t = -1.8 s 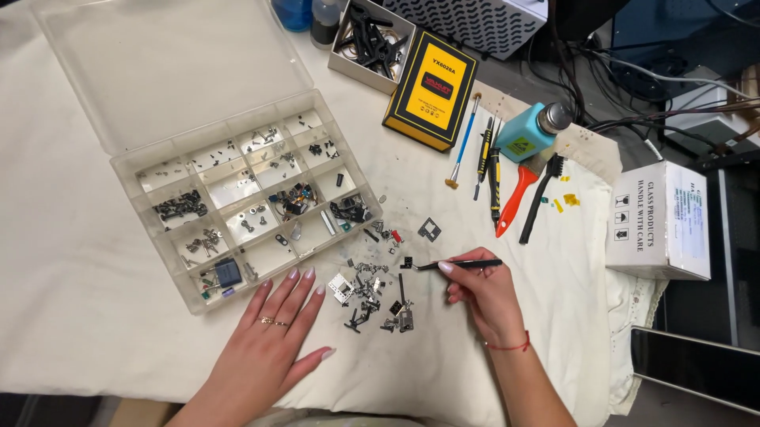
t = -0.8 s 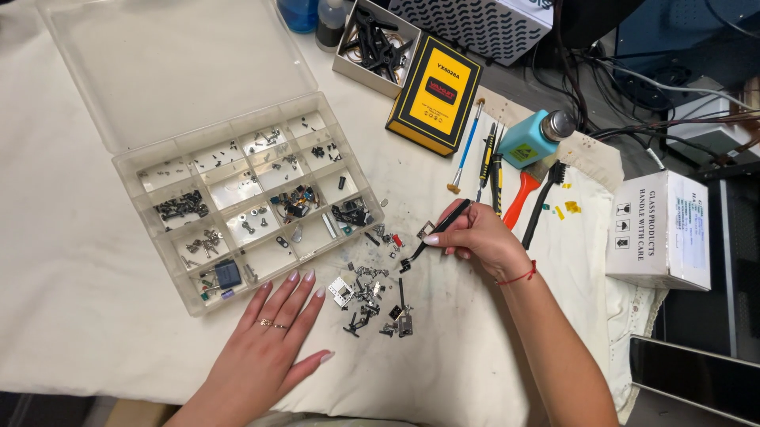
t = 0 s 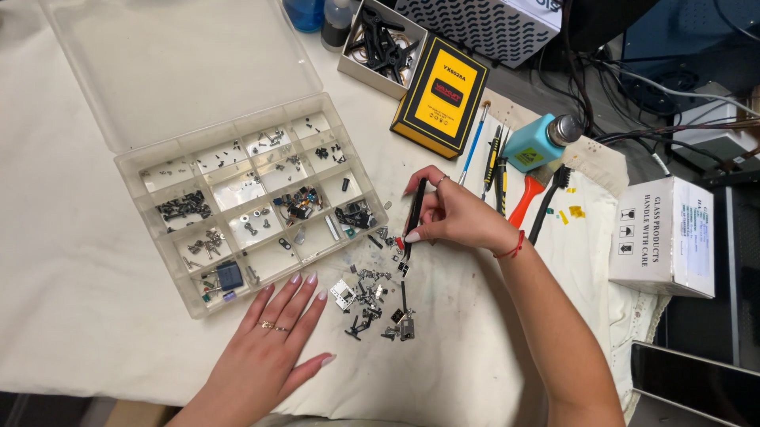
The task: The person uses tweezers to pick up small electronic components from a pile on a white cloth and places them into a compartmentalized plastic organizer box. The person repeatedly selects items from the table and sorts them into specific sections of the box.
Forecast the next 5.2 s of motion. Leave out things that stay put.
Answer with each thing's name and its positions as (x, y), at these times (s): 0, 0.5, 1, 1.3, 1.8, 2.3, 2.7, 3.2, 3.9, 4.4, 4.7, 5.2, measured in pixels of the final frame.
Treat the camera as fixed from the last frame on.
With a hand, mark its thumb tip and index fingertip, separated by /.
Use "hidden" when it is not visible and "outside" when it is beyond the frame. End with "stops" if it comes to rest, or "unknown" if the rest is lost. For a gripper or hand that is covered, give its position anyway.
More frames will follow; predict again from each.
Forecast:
black curved tweezers: (414, 216) (414, 217) (443, 222) (411, 231) (350, 234) (346, 232) (346, 232) (448, 238) (453, 300) (443, 325) (434, 324) (428, 318)
small black and silver component: (403, 268) (403, 268) (406, 265) (350, 255) (303, 257) (311, 259) (310, 258) (313, 252) stops
right hand: (408, 239)/(410, 199) (410, 237)/(409, 205) (434, 238)/(454, 207) (401, 244)/(422, 230) (338, 246)/(358, 237) (336, 246)/(349, 238) (339, 245)/(344, 238) (426, 246)/(442, 236) (437, 302)/(442, 294) (424, 327)/(434, 315) (417, 329)/(430, 320) (411, 319)/(420, 314)

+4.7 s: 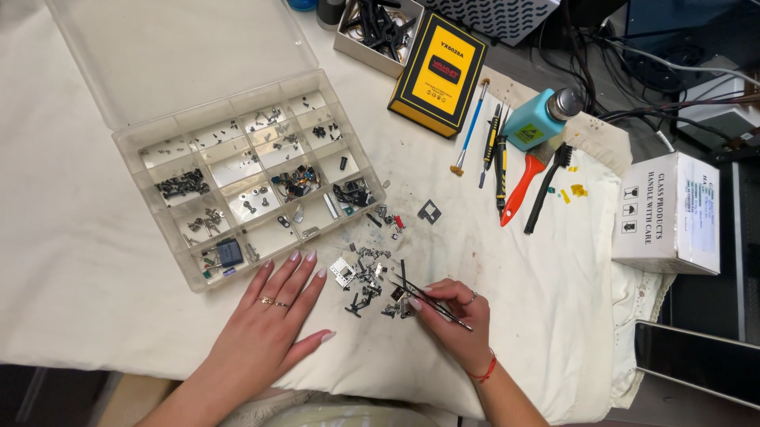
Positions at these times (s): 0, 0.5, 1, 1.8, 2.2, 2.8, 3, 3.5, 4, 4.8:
black curved tweezers: (432, 302) (426, 297) (426, 297) (426, 295) (436, 286) (381, 225) (332, 222) (280, 227) (283, 228) (450, 259)
small silver metal piece: hidden (379, 270) (379, 270) (379, 270) (386, 268) (320, 225) (275, 230) (237, 230) (236, 227) hidden
right hand: (415, 308)/(428, 299) (409, 299)/(419, 294) (411, 297)/(418, 293) (412, 295)/(419, 295) (422, 285)/(430, 286) (366, 232)/(373, 226) (309, 230)/(317, 227) (257, 236)/(263, 230) (261, 237)/(267, 230) (434, 261)/(436, 253)

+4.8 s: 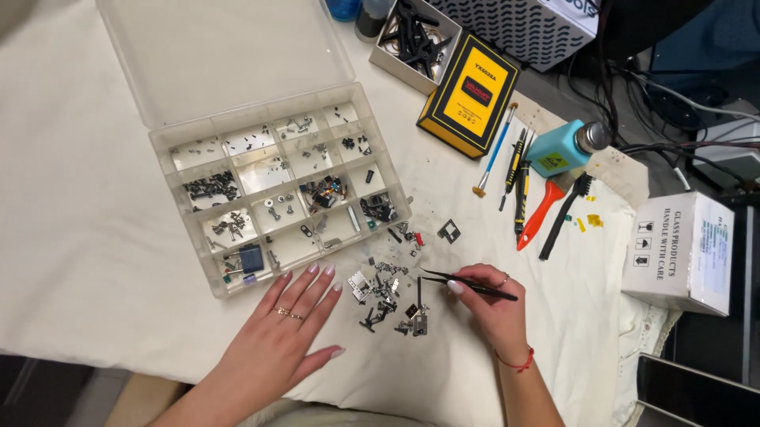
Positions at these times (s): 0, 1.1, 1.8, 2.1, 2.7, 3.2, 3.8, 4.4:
black curved tweezers: (469, 285) (441, 266) (442, 266) (433, 267) (286, 159) (244, 135) (338, 175) (464, 259)
tiny screw: hidden (395, 258) (396, 258) (380, 258) (227, 159) (194, 140) hidden hidden
right hand: (453, 285)/(456, 277) (425, 273)/(430, 263) (426, 271)/(433, 263) (417, 273)/(424, 264) (260, 167)/(268, 159) (219, 145)/(227, 137) (313, 182)/(327, 173) (481, 286)/(471, 257)

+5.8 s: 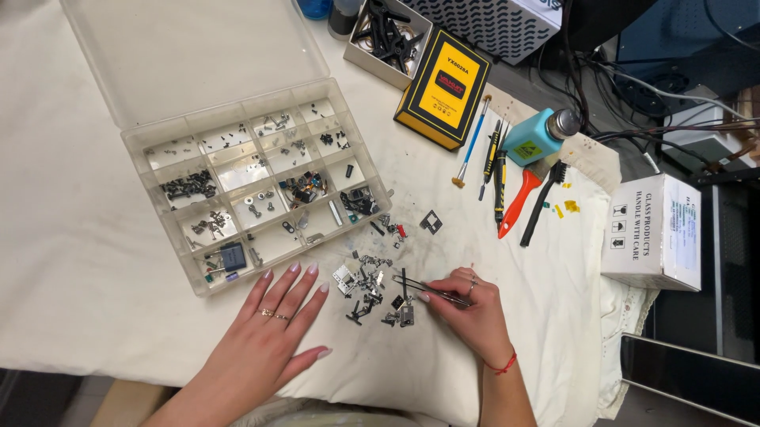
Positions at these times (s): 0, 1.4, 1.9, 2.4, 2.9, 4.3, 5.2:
black curved tweezers: (432, 291) (448, 285) (454, 284) (447, 303) (418, 281) (287, 225) (426, 233)
tiny metal part: hidden hidden hidden hidden (382, 256) (260, 224) hidden
right hand: (422, 296)/(427, 287) (452, 283)/(453, 292) (449, 288)/(453, 280) (436, 305)/(449, 300) (415, 287)/(427, 286) (300, 232)/(295, 228) (423, 239)/(423, 226)

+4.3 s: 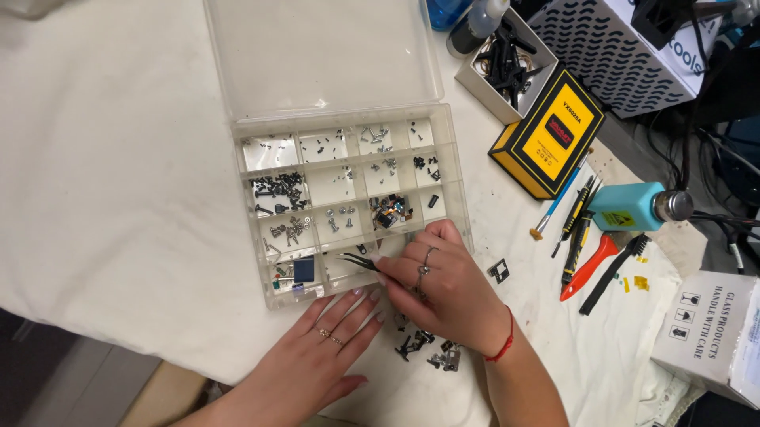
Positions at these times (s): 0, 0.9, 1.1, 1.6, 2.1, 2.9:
black curved tweezers: (369, 264) (502, 297) (503, 312) (494, 327) (491, 325) (496, 296)
right hand: (382, 276)/(377, 269) (498, 303)/(500, 288) (504, 322)/(504, 308) (488, 331)/(492, 320) (481, 329)/(497, 323) (496, 303)/(505, 304)

